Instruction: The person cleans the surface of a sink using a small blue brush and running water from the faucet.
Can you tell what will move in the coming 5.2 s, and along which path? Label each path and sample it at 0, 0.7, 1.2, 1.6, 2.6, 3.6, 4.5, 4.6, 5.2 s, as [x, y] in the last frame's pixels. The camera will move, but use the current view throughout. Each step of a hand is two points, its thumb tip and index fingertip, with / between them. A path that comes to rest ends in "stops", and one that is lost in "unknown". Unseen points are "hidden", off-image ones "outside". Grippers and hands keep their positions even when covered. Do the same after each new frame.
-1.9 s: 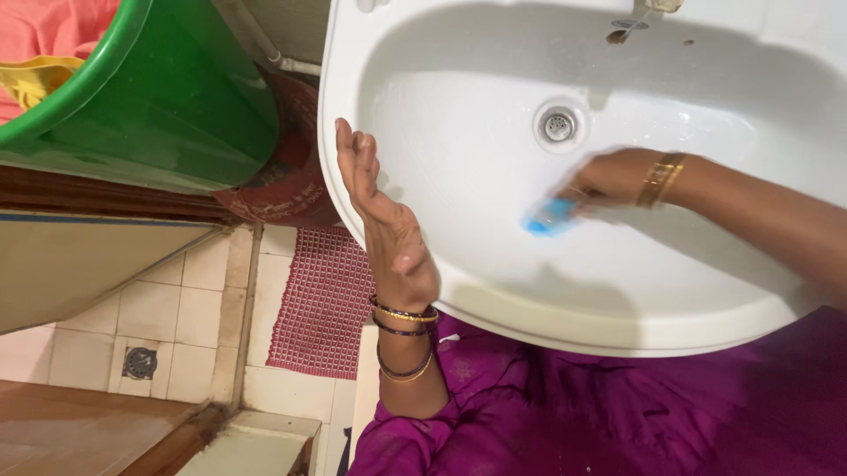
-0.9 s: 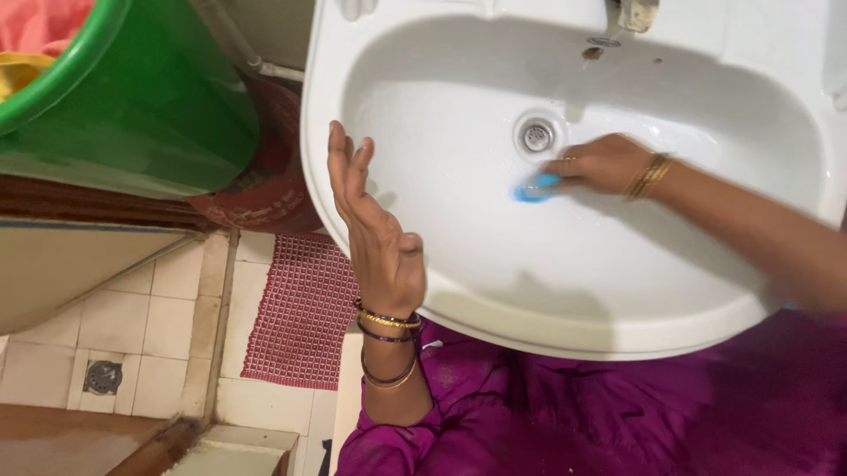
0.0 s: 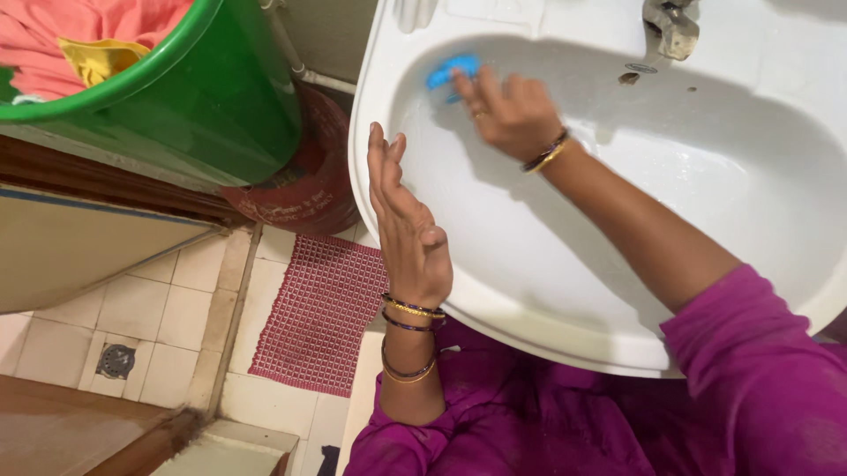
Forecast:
small blue scrub brush: [457, 73] [498, 101] [495, 63] [543, 89] [611, 100] [677, 135] [677, 155] [624, 135] [523, 105]
left hand: [428, 236]/[394, 137] [422, 234]/[399, 135] [424, 232]/[393, 137] [425, 230]/[392, 136] [510, 229]/[462, 155] [501, 13]/outside [477, 185]/[448, 137] [470, 206]/[445, 160] [439, 199]/[405, 135]
right hand: [476, 91]/[463, 67] [516, 101]/[496, 80] [524, 79]/[503, 54] [567, 101]/[546, 80] [630, 107]/[627, 92] [692, 135]/[684, 121] [687, 163]/[687, 151] [635, 150]/[633, 139] [526, 124]/[527, 99]

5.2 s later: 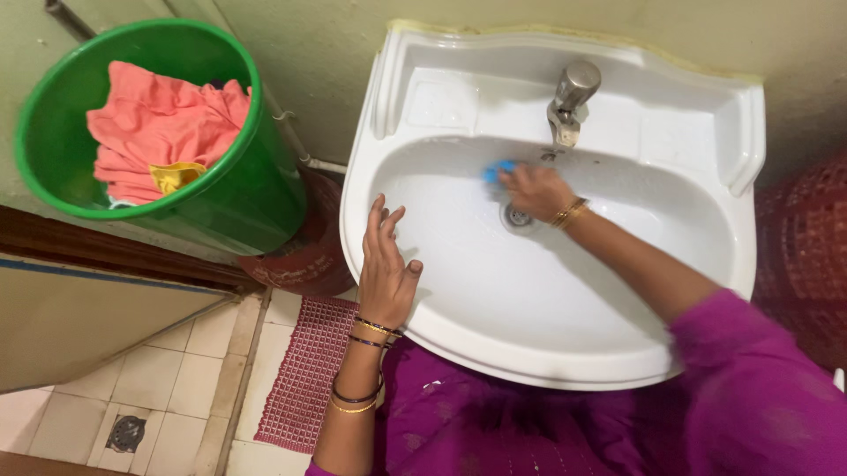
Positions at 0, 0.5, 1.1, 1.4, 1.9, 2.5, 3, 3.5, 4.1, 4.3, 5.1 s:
small blue scrub brush: [499, 172] [493, 181] [402, 211] [428, 176] [494, 300] [618, 326] [503, 291] [487, 260] [606, 283] [446, 219] [550, 209]
left hand: [422, 254]/[396, 206] [401, 265]/[381, 199] [376, 280]/[354, 207] [374, 280]/[354, 205] [371, 296]/[357, 211] [385, 292]/[373, 210] [406, 269]/[385, 201] [415, 269]/[390, 200] [418, 266]/[391, 200] [426, 262]/[396, 198] [428, 254]/[398, 196]
right hand: [503, 187]/[502, 167] [499, 194]/[503, 177] [423, 227]/[420, 209] [431, 199]/[433, 184] [511, 301]/[517, 297] [628, 330]/[634, 326] [524, 288]/[536, 285] [504, 243]/[509, 237] [614, 288]/[608, 278] [465, 230]/[467, 211] [563, 218]/[562, 215]

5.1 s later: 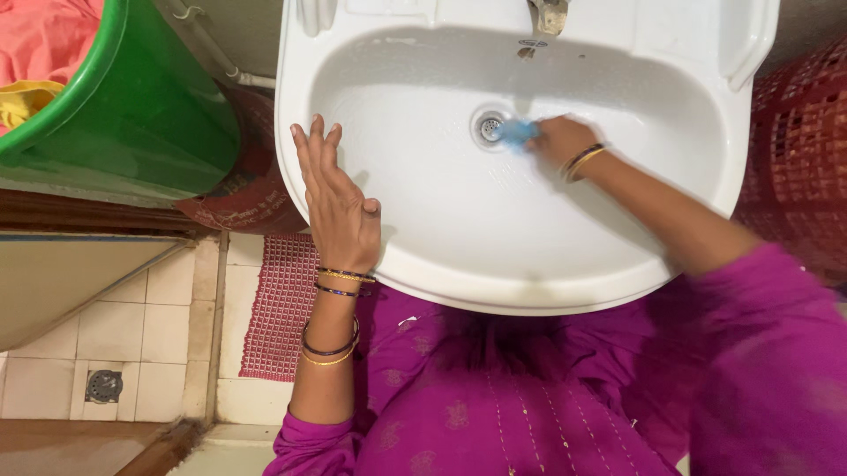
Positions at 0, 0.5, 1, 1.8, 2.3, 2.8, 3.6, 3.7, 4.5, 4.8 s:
small blue scrub brush: [517, 132] [585, 113] [436, 152] [401, 105] [523, 182] [613, 118] [600, 169] [564, 237] [398, 213] [478, 222]
left hand: [370, 192]/[332, 124] [369, 188]/[331, 126] [374, 186]/[333, 127] [374, 184]/[335, 126] [414, 187]/[366, 140] [516, 254]/[493, 209] [515, 246]/[484, 205] [514, 244]/[483, 205] [449, 269]/[411, 178] [419, 284]/[384, 190]
right hand: [532, 142]/[531, 138] [576, 139]/[587, 137] [448, 171]/[456, 165] [423, 120]/[425, 100] [533, 191]/[543, 189] [628, 130]/[637, 131] [614, 176]/[618, 180] [580, 232]/[596, 230] [416, 224]/[405, 209] [497, 219]/[509, 218]

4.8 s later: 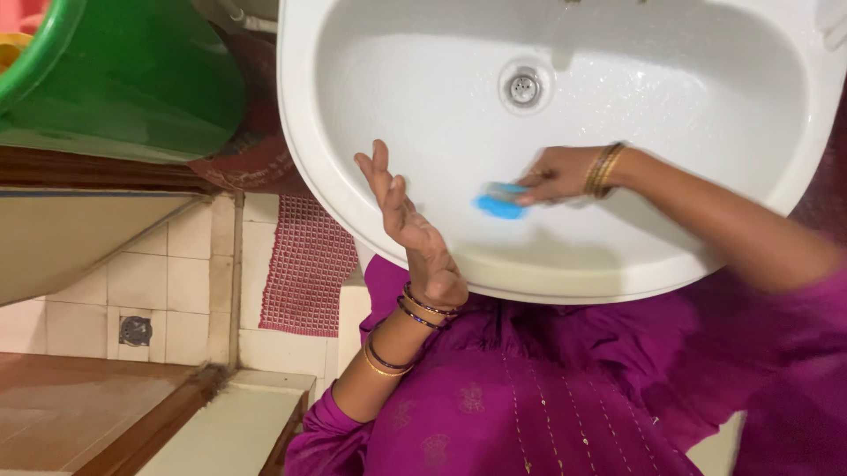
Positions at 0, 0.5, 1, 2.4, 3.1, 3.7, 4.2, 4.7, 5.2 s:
small blue scrub brush: [504, 198] [402, 157] [602, 103] [406, 70] [429, 48] [435, 28] [416, 22] outside [408, 12]
left hand: [438, 284]/[400, 180] [451, 276]/[410, 172] [461, 273]/[412, 179] [481, 253]/[429, 163] [473, 258]/[426, 161] [435, 259]/[403, 159] [378, 213]/[348, 117] [368, 213]/[346, 121] [377, 213]/[357, 121]
right hand: [525, 197]/[538, 194] [428, 178]/[432, 171] [616, 117]/[623, 104] [438, 90]/[433, 68] [459, 60]/[454, 35] [452, 51]/[460, 17] [430, 43]/[440, 9] [489, 23]/[507, 14] [423, 42]/[446, 23]

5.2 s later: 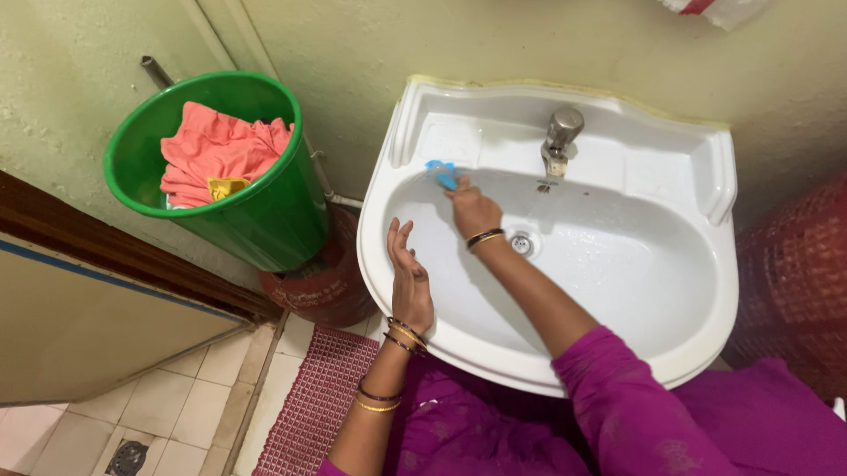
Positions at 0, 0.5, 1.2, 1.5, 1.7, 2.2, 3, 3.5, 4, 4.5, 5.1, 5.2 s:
small blue scrub brush: [443, 175] [597, 194] [496, 195] [518, 185] [510, 159] [532, 149] [543, 142] [530, 130] [518, 120] [436, 123] [462, 132] [430, 133]
left hand: [413, 269]/[406, 221] [416, 273]/[406, 223] [478, 246]/[472, 246] [528, 207]/[510, 223] [510, 177]/[496, 180] [516, 156]/[517, 148] [527, 141]/[529, 141] [435, 128]/[435, 128] [511, 139]/[513, 139] [436, 143]/[436, 140] [458, 149]/[454, 144] [430, 152]/[427, 149]
right hand: [451, 191]/[467, 184] [592, 207]/[607, 217] [499, 218]/[503, 198] [522, 239]/[552, 185] [566, 227]/[599, 172] [633, 186]/[667, 155] [636, 189]/[667, 159] [634, 190]/[662, 160] stops

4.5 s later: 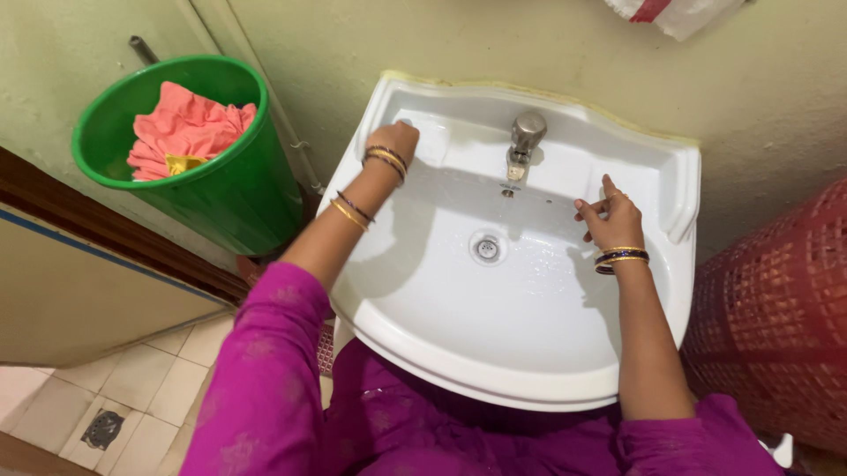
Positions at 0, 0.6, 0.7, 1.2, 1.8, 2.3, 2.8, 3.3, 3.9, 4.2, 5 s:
small blue scrub brush: [405, 123] [429, 133] [398, 132] [419, 111] [435, 127] [501, 178] [499, 182] [499, 186] [506, 182] [541, 180] [619, 168]
left hand: [403, 142]/[405, 140] [424, 149]/[422, 145] [396, 150]/[395, 148] [430, 133]/[430, 131] [429, 131]/[429, 132] [497, 197]/[489, 165] [515, 224]/[487, 181] [515, 221]/[501, 191] [471, 185]/[471, 193] [465, 181]/[465, 190] [471, 187]/[473, 194]
right hand: [577, 202]/[610, 175] [579, 204]/[611, 178] [579, 203]/[611, 177] [576, 206]/[607, 179] [575, 206]/[606, 179] [561, 212]/[575, 209] [507, 213]/[514, 196] [509, 211]/[513, 187] [516, 203]/[527, 191] [545, 196]/[552, 202] [626, 182]/[639, 185]

